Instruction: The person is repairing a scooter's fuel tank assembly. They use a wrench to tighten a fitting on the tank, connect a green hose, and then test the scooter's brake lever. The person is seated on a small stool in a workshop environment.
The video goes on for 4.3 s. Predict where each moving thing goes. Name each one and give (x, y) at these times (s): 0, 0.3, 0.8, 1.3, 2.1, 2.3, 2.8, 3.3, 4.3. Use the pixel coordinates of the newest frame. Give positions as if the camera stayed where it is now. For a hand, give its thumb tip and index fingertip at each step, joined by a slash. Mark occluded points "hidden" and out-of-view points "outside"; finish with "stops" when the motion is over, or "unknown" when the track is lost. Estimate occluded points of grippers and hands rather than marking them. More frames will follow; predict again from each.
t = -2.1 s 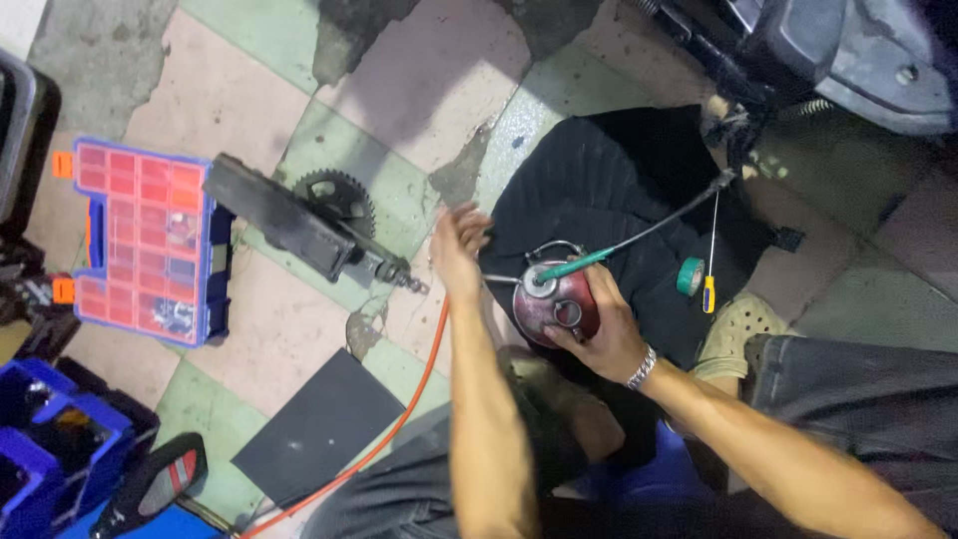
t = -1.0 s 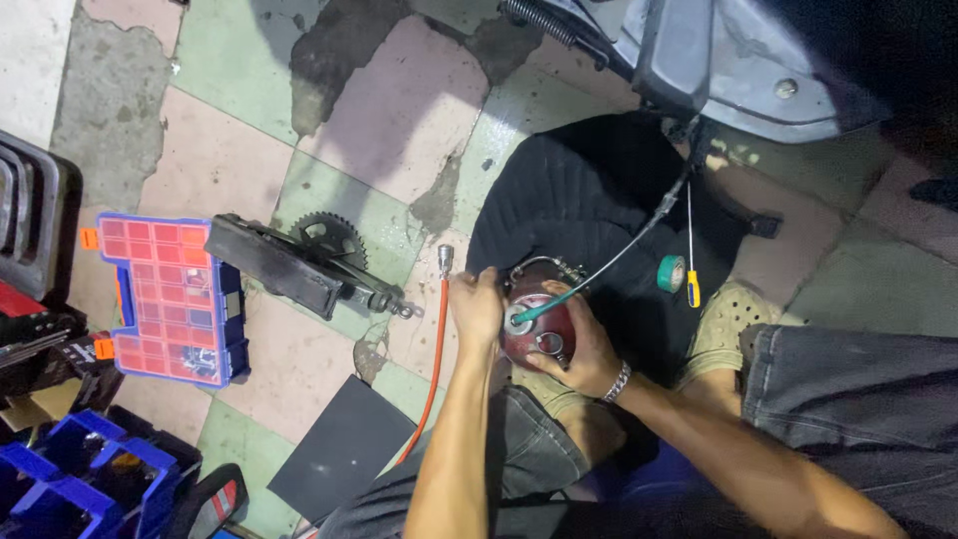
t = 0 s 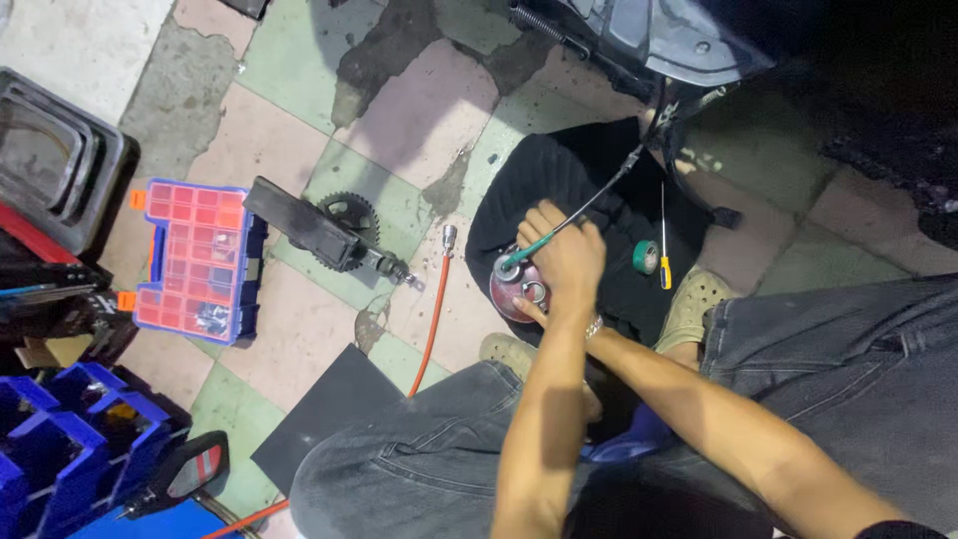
red and silver metal canister: (521, 287) (509, 294) (530, 287) (530, 280) (521, 278) (511, 263) (516, 279) (538, 287) (538, 287)
yellow-handled screwdriver: (665, 264) (665, 264) (665, 264) (665, 264) (665, 264) (665, 264) (665, 264) (665, 264) (658, 234)
left hand: (587, 222)/(547, 202) (586, 248)/(568, 239) (563, 276)/(502, 278) (554, 310)/(489, 273) (519, 259)/(488, 254) (512, 253)/(483, 246) (522, 270)/(493, 251) (612, 306)/(592, 288) (611, 313)/(601, 293)
right hand: (521, 309)/(540, 279) (525, 311)/(540, 283) (537, 288)/(541, 255) (531, 308)/(541, 246) (516, 306)/(534, 249) (506, 303)/(518, 241) (529, 335)/(538, 247) (626, 287)/(630, 294) (636, 282)/(645, 249)

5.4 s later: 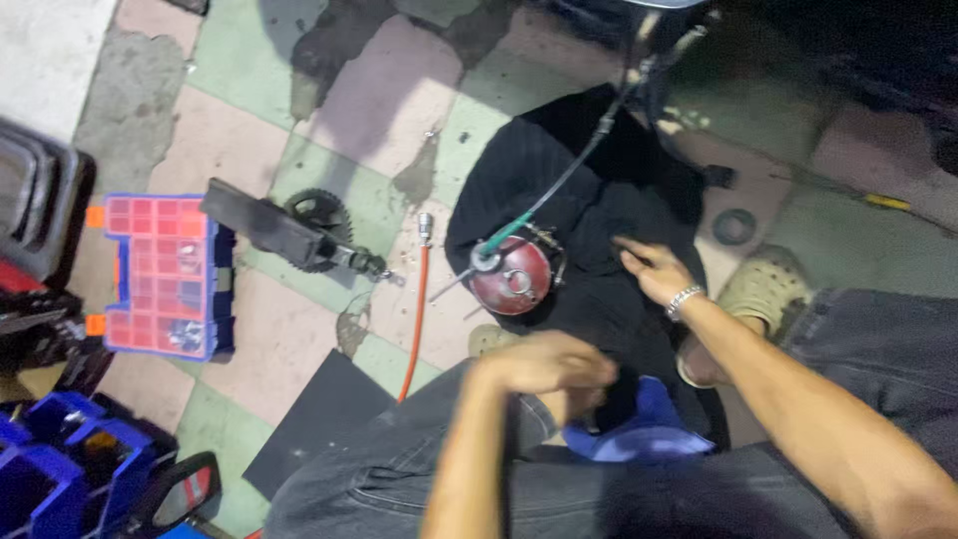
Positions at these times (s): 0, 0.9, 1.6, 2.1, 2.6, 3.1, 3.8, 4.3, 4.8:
red and silver metal canister: (512, 274) (485, 241) (489, 243) (487, 241) (484, 243) (483, 242) (487, 242) (482, 264) (496, 297)
orange air hose: (418, 329) (403, 280) (396, 381) (411, 358) (419, 362) (419, 364) (425, 367) (455, 350) hidden
left hand: (591, 371)/(595, 366) (444, 290)/(437, 269) (500, 280)/(493, 281) (513, 259)/(509, 276) (508, 260)/(507, 271) (508, 261)/(508, 270) (512, 264)/(511, 274) (510, 273)/(509, 276) (516, 280)/(512, 283)
right hand: (620, 259)/(618, 240) (493, 285)/(521, 205) (515, 282)/(519, 205) (534, 260)/(547, 219) (531, 209)/(526, 219) (544, 231)/(536, 222) (546, 229)/(539, 223) (538, 236)/(539, 260) (559, 247)/(547, 265)

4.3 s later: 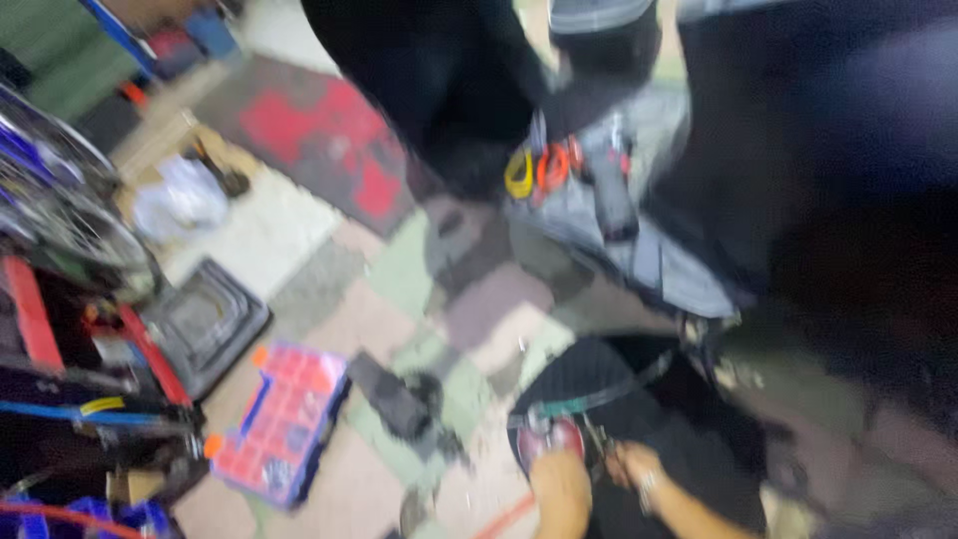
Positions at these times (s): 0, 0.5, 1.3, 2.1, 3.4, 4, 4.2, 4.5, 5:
red and silver metal canister: (549, 440) (560, 463) (562, 459) (567, 455) (562, 446) (557, 439) (552, 432) (594, 449) (600, 452)
orange air hose: (506, 520) hidden hidden hidden (508, 535) (536, 500) (506, 517) outside outside
left hand: (570, 459)/(569, 462) (575, 470)/(570, 472) (585, 473)/(578, 471) (588, 480)/(582, 479) (579, 462)/(577, 475) (577, 461)/(574, 467) (569, 465)/(565, 467) (568, 478)/(555, 473) (575, 484)/(562, 472)
right hand: (602, 431)/(600, 454) (620, 439)/(607, 453) (599, 441)/(588, 449) (625, 450)/(640, 455) (593, 414)/(600, 440) (598, 417)/(596, 443) (594, 412)/(596, 441) (620, 408)/(646, 424) (610, 404)/(654, 413)

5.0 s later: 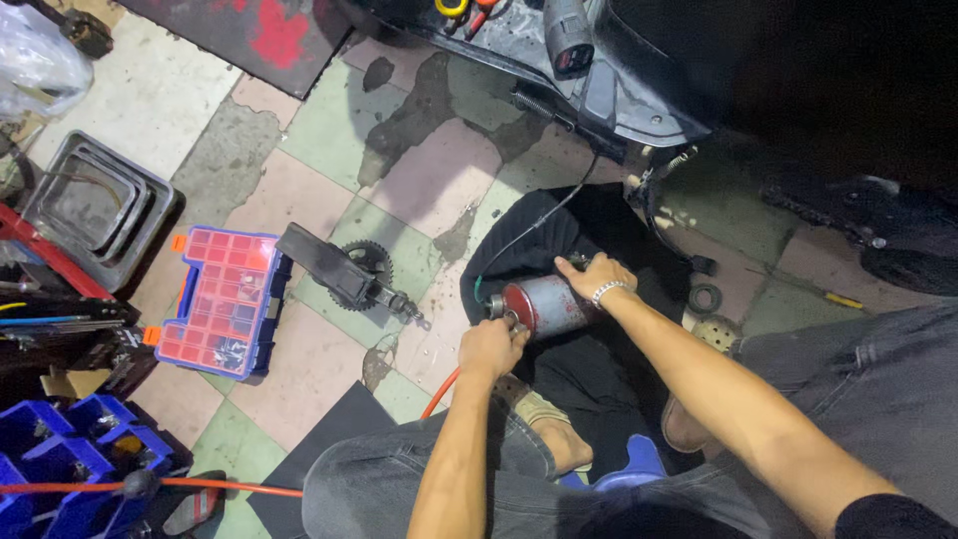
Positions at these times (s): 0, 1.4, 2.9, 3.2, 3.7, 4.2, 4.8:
left hand: (526, 334)/(513, 327) (513, 353)/(502, 344) stops
right hand: (557, 262)/(598, 266) (543, 278)/(570, 272) (571, 249)/(572, 284) (570, 251)/(573, 285) stops

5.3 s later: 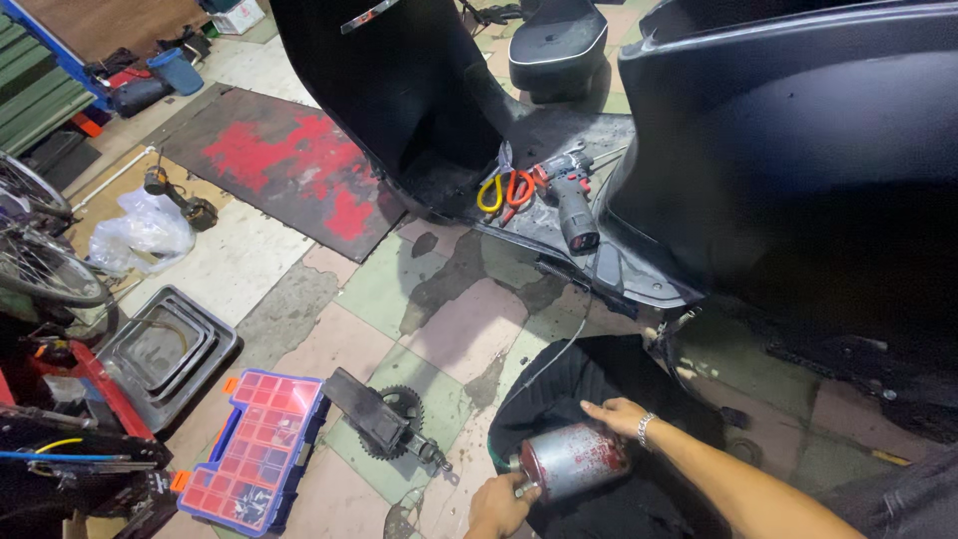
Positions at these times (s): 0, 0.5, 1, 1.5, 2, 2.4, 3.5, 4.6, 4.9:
red and silver metal canister: (573, 460) (574, 458) (574, 459) (574, 460) (574, 459) (574, 460) (569, 460) (550, 450) (553, 462)
left hand: (537, 492)/(525, 480) (537, 491)/(523, 479) (538, 495)/(523, 483) (537, 494)/(523, 484) (537, 494)/(523, 483) (536, 493)/(521, 483) (535, 491)/(522, 480) (566, 479)/(553, 471) (573, 485)/(560, 477)
right hand: (583, 401)/(600, 426) (591, 393)/(593, 421) (592, 392)/(597, 426) (597, 387)/(595, 425) (600, 394)/(596, 425) (599, 394)/(597, 425) (574, 431)/(598, 417) (588, 467)/(594, 466) (592, 494)/(589, 488)

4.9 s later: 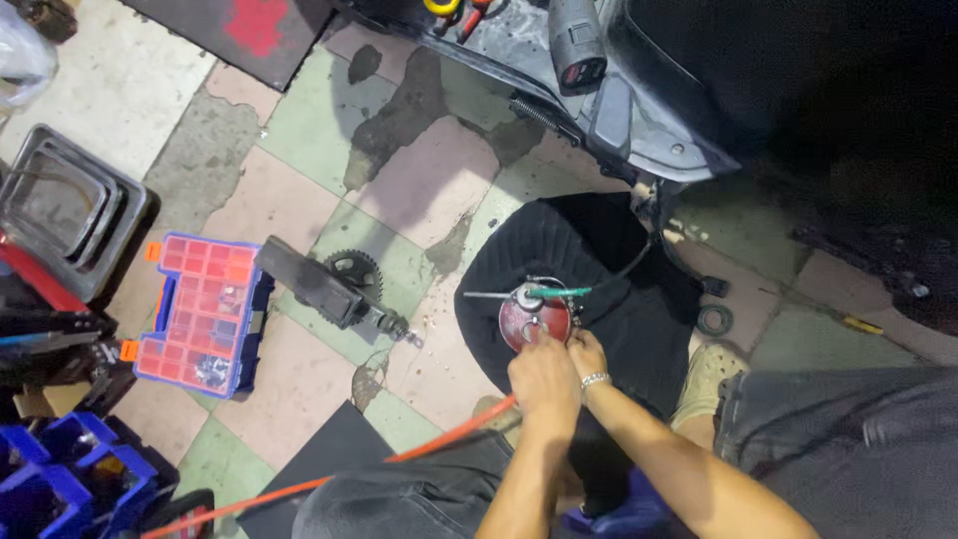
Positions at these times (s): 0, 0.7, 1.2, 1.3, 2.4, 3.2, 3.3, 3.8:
red and silver metal canister: (534, 317) (548, 378) (548, 378) (548, 378) hidden hidden hidden hidden
orange air hose: (446, 437) (407, 483) stops
left hand: (557, 348)/(544, 341) (668, 485)/(653, 465) unknown
right hand: (571, 336)/(568, 330) outside outside outside outside outside outside outside

